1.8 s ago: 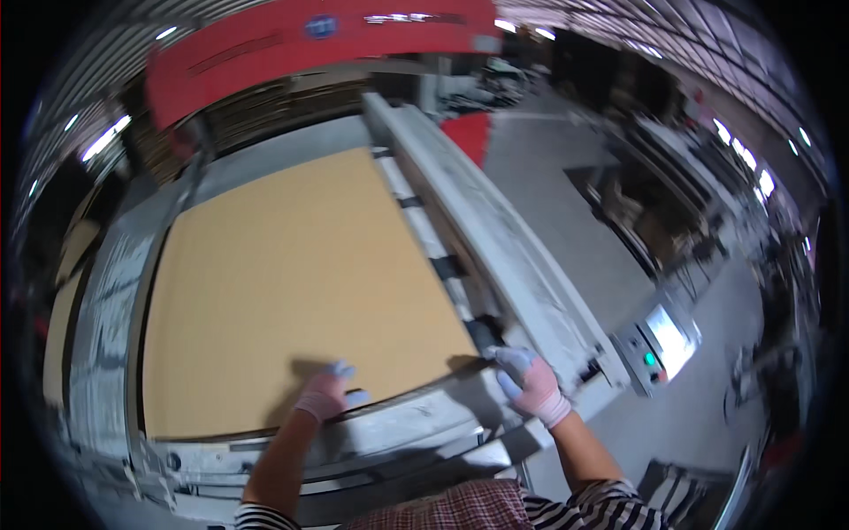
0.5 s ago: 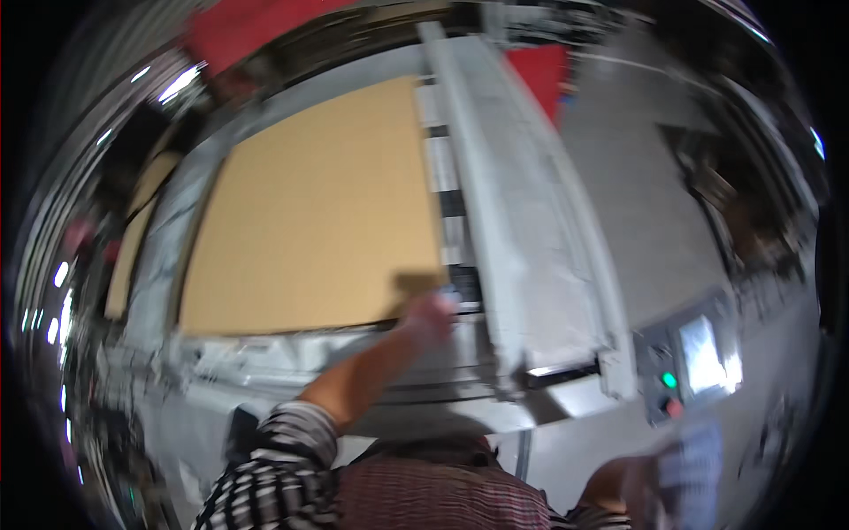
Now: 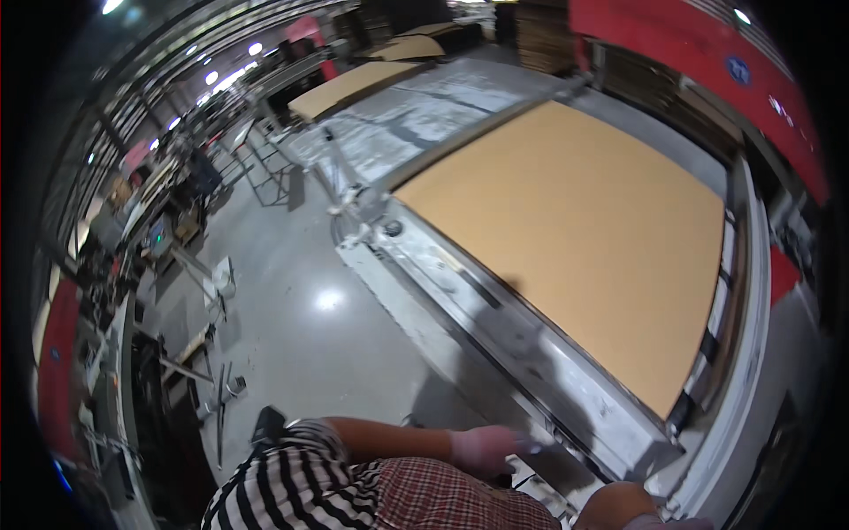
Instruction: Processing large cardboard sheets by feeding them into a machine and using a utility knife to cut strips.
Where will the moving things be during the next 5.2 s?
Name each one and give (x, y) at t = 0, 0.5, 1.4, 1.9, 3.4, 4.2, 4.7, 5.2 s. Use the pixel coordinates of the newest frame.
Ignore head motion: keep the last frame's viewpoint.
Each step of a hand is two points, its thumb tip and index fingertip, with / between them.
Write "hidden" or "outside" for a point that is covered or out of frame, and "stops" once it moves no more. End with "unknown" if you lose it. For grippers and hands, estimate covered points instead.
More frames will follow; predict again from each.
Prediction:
long dark metal bar: hidden (449, 154) (449, 154) (462, 142) (468, 150) hidden hidden hidden
thin black strip: hidden hidden hidden hidden hidden (321, 329) (365, 469) outside
left hand: (512, 472)/(532, 453) (323, 330)/(333, 320) (342, 188)/(348, 190) (456, 151)/(459, 144) (466, 146)/(473, 147) (320, 291)/(325, 301) (517, 405)/(543, 398) (639, 415)/(659, 392)
right hand: outside (172, 256)/(185, 243) (352, 202)/(370, 203) (390, 206)/(392, 208) (368, 205)/(376, 209) (323, 354)/(333, 365) (377, 470)/(383, 478) outside

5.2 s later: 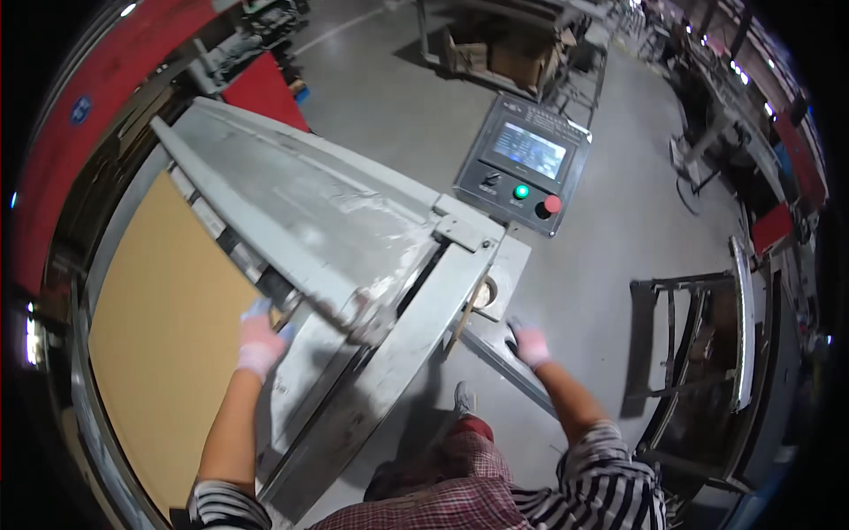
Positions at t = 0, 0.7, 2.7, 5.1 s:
large tan cardboard sheet stack: (159, 344) (174, 324) (155, 411) (141, 348)
thin wooden stick: (463, 318) hidden (118, 343) hidden
left hand: (284, 329)/(262, 303) (305, 330)/(280, 304) (206, 469)/(188, 447) (288, 329)/(275, 321)
right hand: (500, 341)/(502, 324) (524, 366)/(523, 367) (132, 369)/(138, 372) (436, 383)/(425, 386)

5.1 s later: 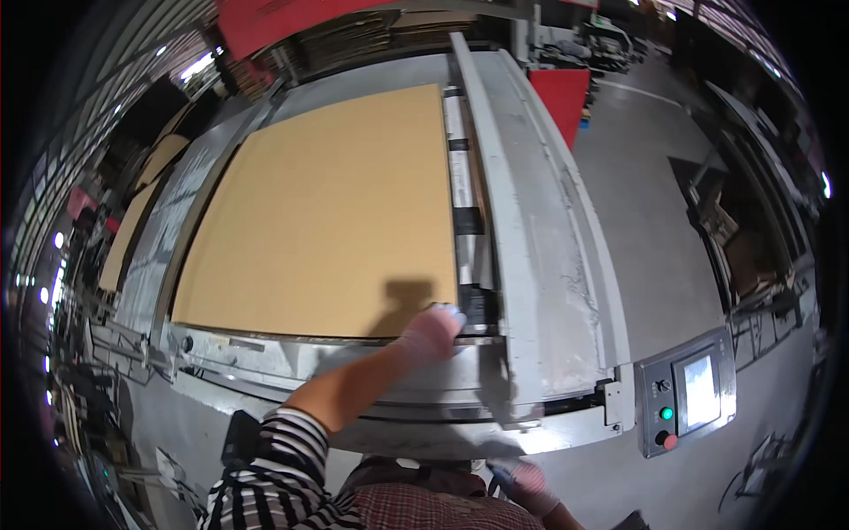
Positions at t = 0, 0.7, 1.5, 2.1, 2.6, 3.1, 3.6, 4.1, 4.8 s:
large tan cardboard sheet stack: (332, 212) (318, 224) (321, 226) (345, 221) (372, 198) (360, 205) (328, 117) stops
left hand: (468, 344)/(465, 328) (211, 284)/(205, 283) (225, 272)/(214, 271) (404, 348)/(418, 313) (466, 340)/(466, 316) (471, 329)/(471, 317) (436, 439)/(449, 417) (190, 444)/(192, 428) (187, 458)/(194, 462)
right hand: (503, 476)/(495, 470) (481, 317)/(505, 302) (542, 345)/(560, 338) (445, 408)/(474, 389) (686, 443)/(703, 430) (684, 457)/(696, 454) (506, 448)/(515, 440) (290, 392)/(297, 382) (187, 385)/(192, 381)

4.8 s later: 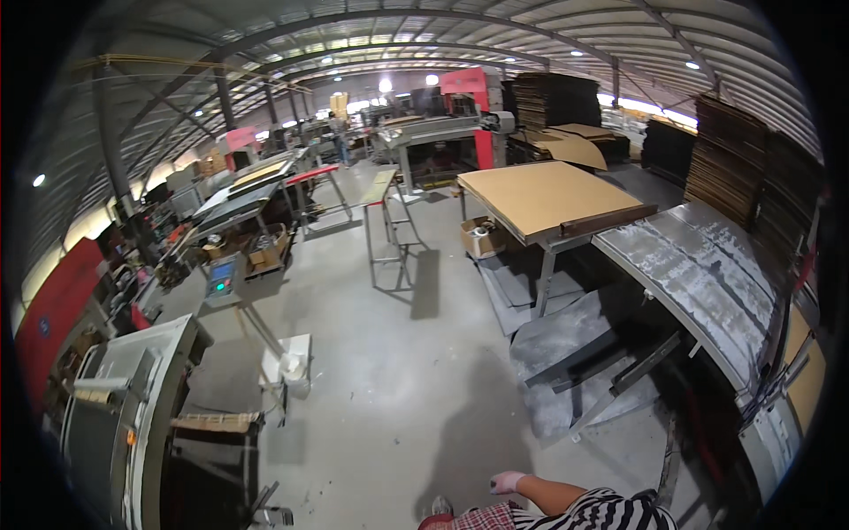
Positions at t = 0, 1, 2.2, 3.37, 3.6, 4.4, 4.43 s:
left hand: outside (363, 325)/(359, 335) (405, 194)/(405, 198) (405, 180)/(404, 184) (433, 175)/(436, 177) (454, 187)/(456, 189) (454, 187)/(456, 190)
right hand: (490, 494)/(492, 486) (451, 289)/(455, 292) (425, 165)/(425, 165) (423, 168)/(424, 172) (425, 172)/(428, 175) (431, 196)/(436, 201) (433, 198)/(437, 202)

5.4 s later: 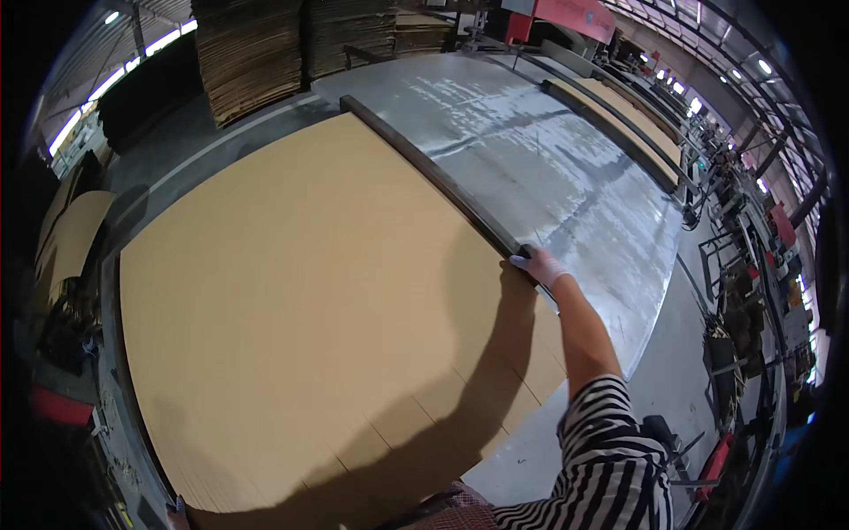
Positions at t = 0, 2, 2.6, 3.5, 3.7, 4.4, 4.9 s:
long dark metal bar: (444, 183) (500, 243) stops
long rusty metal bar: (122, 384) (172, 449) stops
long-bladed knife: hidden (140, 429) outside outside outside outside outside
left hand: (178, 498)/(179, 505) (146, 447)/(145, 443) outside outside outside outside outside
right hand: (513, 259)/(517, 253) (463, 418)/(463, 394) outside outside outside outside outside

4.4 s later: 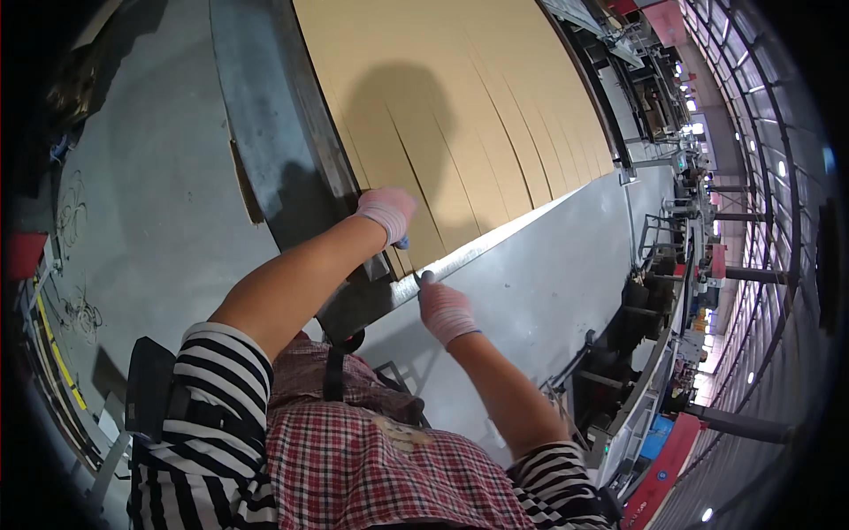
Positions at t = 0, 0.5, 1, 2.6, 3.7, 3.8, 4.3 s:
long-bladed knife: (418, 280) (416, 273) (442, 319) (475, 145) stops
bundle of cardboard strips: (338, 119) (338, 119) (338, 119) (348, 103) (408, 59) (440, 80) (666, 172)
left hand: (399, 243)/(396, 214) (410, 228)/(406, 200) (419, 221)/(416, 195) (406, 189)/(405, 189) (417, 140)/(427, 141) (350, 43)/(414, 58) (657, 277)/(648, 237)
right hand: (431, 294)/(432, 279) (436, 290)/(435, 287) (464, 334)/(465, 330) (439, 223)/(420, 205) (446, 110)/(435, 76) (502, 183)/(493, 88) (586, 341)/(596, 300)

